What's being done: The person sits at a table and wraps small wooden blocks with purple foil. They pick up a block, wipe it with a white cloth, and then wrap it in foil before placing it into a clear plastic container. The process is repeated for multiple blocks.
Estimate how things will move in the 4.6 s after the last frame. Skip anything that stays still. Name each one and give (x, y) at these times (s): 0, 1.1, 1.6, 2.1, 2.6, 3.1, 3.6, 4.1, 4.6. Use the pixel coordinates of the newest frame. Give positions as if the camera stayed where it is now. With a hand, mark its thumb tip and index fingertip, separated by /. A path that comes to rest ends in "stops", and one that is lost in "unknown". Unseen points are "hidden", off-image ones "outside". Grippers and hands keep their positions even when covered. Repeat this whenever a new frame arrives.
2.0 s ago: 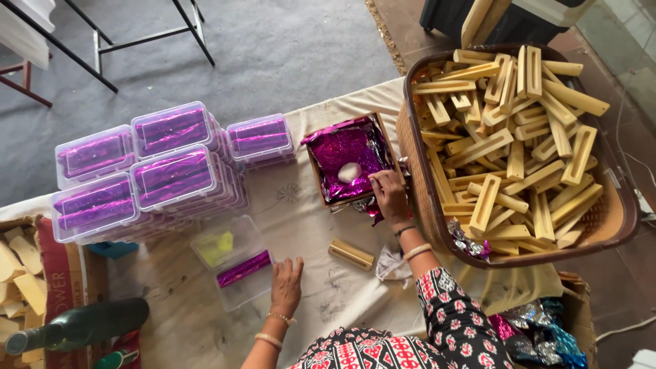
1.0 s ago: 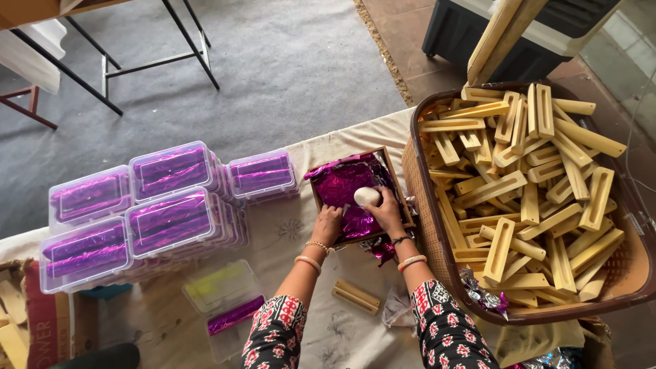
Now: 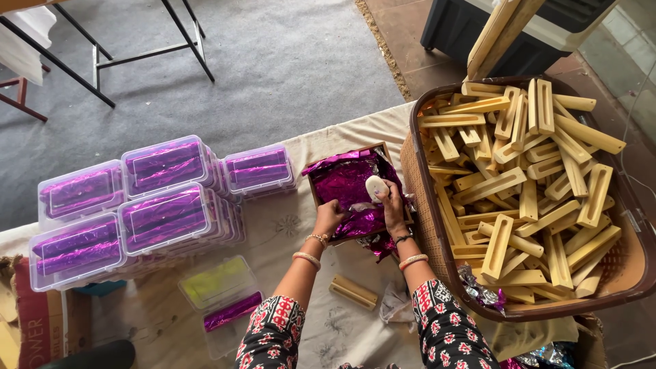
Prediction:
white oval stone: (376, 188) (359, 203) stops
purple and silver foil sheet: (346, 191) (319, 185) (318, 259) (318, 296) (314, 328) (315, 330) (318, 329) (318, 337) (319, 336)
left hand: (344, 212)/(340, 209) (313, 210)/(315, 203) (319, 264)/(323, 259) (289, 289)/(290, 286) (286, 285)/(285, 275) (327, 355)/(323, 336) (327, 350)/(330, 323) (327, 337)/(327, 305) (326, 337)/(325, 300)
right hand: (378, 191)/(379, 180) (358, 216)/(366, 192) (332, 255)/(328, 217) (353, 295)/(354, 290) (343, 322)/(352, 321) (341, 318)/(341, 310) (342, 290)/(344, 283) (356, 303)/(359, 283) (358, 307)/(355, 301)

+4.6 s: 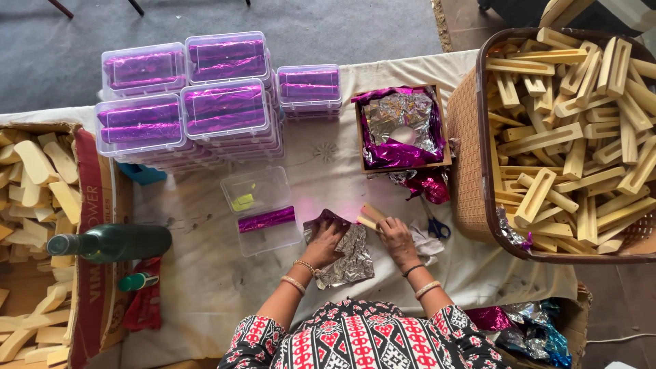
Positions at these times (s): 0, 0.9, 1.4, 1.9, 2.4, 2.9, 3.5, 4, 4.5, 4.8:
pair of small wooden blocks: (372, 218) (383, 207) (386, 204) (393, 197) (338, 229) (337, 216) (335, 231) (336, 231) stops
left hand: (344, 257)/(348, 224) (343, 257)/(348, 222) (344, 258)/(349, 223) (344, 257)/(348, 223) (343, 256)/(345, 228) (326, 250)/(329, 229) (332, 239)/(326, 216) (330, 238)/(329, 225) stops
right hand: (380, 232)/(380, 225) (379, 222)/(384, 209) (387, 216)/(391, 204) (392, 207)/(396, 192) (345, 240)/(342, 224) (343, 223)/(340, 210) (344, 237)/(340, 226) (333, 222)/(340, 208) (336, 206)/(346, 201) (335, 210)/(340, 208)

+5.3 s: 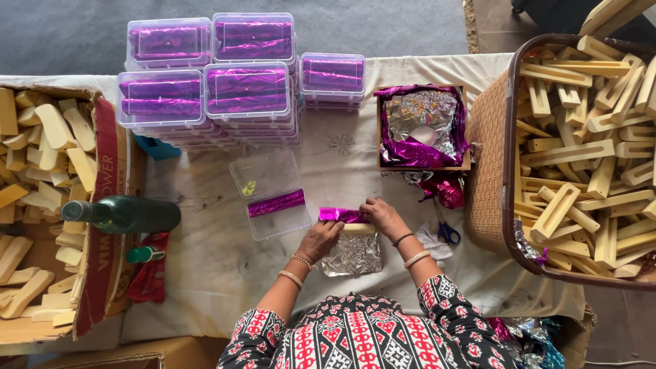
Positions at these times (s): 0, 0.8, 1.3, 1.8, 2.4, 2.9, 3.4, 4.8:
pair of small wooden blocks: (356, 228) (355, 221) (350, 223) (351, 220) (354, 219) (352, 220) (352, 218) (349, 216)
left hand: (338, 236)/(342, 224) (337, 231)/(336, 227) (337, 231)/(335, 223) (336, 227)/(336, 222) (330, 230)/(335, 224) (330, 230)/(336, 222) (334, 223)/(338, 210) (331, 232)/(331, 226)
right hand: (363, 218)/(363, 214) (379, 198)/(379, 197) (370, 218)/(370, 208) (373, 218)/(368, 202) (372, 208)/(371, 206) (374, 218)/(371, 213) stops

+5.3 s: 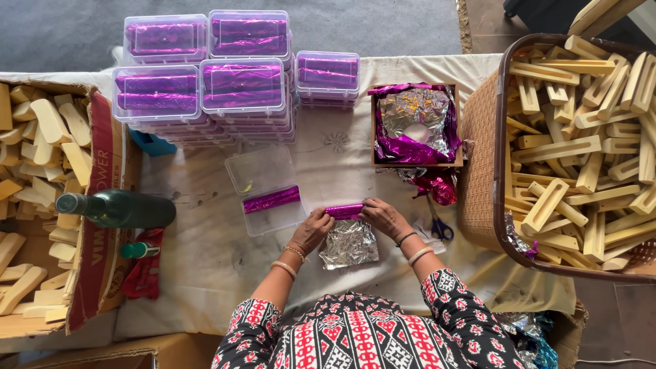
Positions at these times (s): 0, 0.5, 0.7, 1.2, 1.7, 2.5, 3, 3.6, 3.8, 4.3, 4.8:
right hand: (360, 215)/(364, 212) (363, 215)/(359, 201) (363, 215)/(359, 204) (364, 215)/(361, 205) (361, 219)/(362, 209) (365, 220)/(361, 211) (366, 227)/(365, 219) (361, 241)/(367, 225) (367, 269)/(362, 247) (373, 226)/(371, 221) (369, 221)/(363, 214)

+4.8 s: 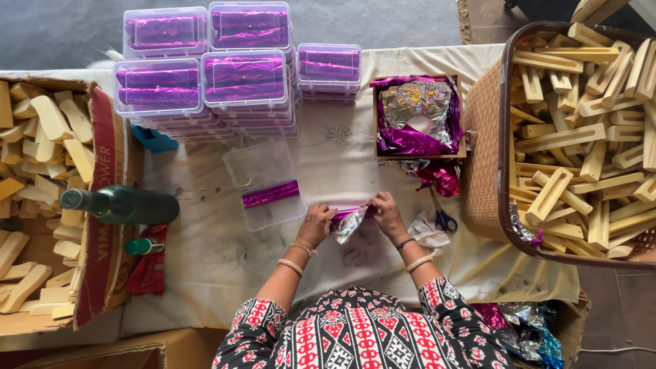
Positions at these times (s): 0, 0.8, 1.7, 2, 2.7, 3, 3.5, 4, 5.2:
purple and silver foil sheet: (348, 219) (348, 214) (355, 222) (355, 222) (354, 221) (352, 220) (349, 223) (353, 224) (278, 204)
pair of small wooden blocks: (348, 214) (348, 215) (353, 223) (354, 224) (354, 222) (352, 220) (349, 223) (353, 224) (278, 204)
left hand: (331, 223)/(337, 212) (336, 237)/(337, 210) (333, 230)/(334, 226) (334, 224)/(333, 220) (331, 227)/(329, 218) (332, 222)/(325, 215) (327, 220)/(323, 211) (334, 230)/(335, 221) (268, 214)/(262, 202)
right hand: (371, 211)/(365, 204) (360, 198)/(362, 198) (372, 218)/(374, 214) (371, 215)/(376, 214) (371, 216)/(379, 215) (373, 214)/(381, 212) (373, 221)/(369, 218) (371, 233)/(369, 219) (292, 206)/(294, 194)

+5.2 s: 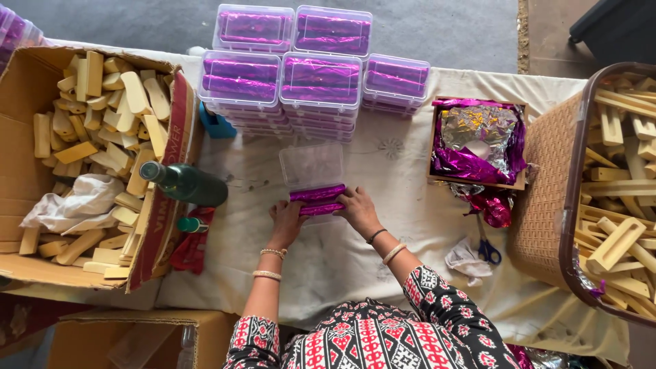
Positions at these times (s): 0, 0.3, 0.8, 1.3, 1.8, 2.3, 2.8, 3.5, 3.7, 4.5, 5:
purple and silver foil sheet: (321, 208) (319, 209) (319, 207) (317, 209) (320, 209) (317, 209) (319, 214) (411, 139) (412, 85) (401, 76) (401, 76)
clear plastic container with hinged lid: (317, 195) (317, 195) (317, 195) (315, 194) (317, 204) (316, 205) (317, 208) (411, 131) (413, 80) (403, 68) (403, 68)
left hand: (308, 216)/(304, 203) (308, 217)/(304, 206) (305, 215)/(298, 204) (281, 170)/(273, 159) (305, 222)/(298, 217) (305, 231)/(300, 223) (300, 235)/(301, 228) (346, 243)/(338, 222) (346, 243)/(339, 222) (348, 244)/(340, 223) (339, 242)/(334, 221)
right hand: (334, 213)/(338, 201) (334, 213)/(338, 201) (336, 210)/(336, 198) (344, 211)/(343, 204) (353, 210)/(353, 203) (341, 225)/(339, 219) (338, 224)/(353, 205) (432, 145)/(438, 143) (430, 92)/(438, 93) (424, 123)/(422, 124) (539, 208)/(539, 203)

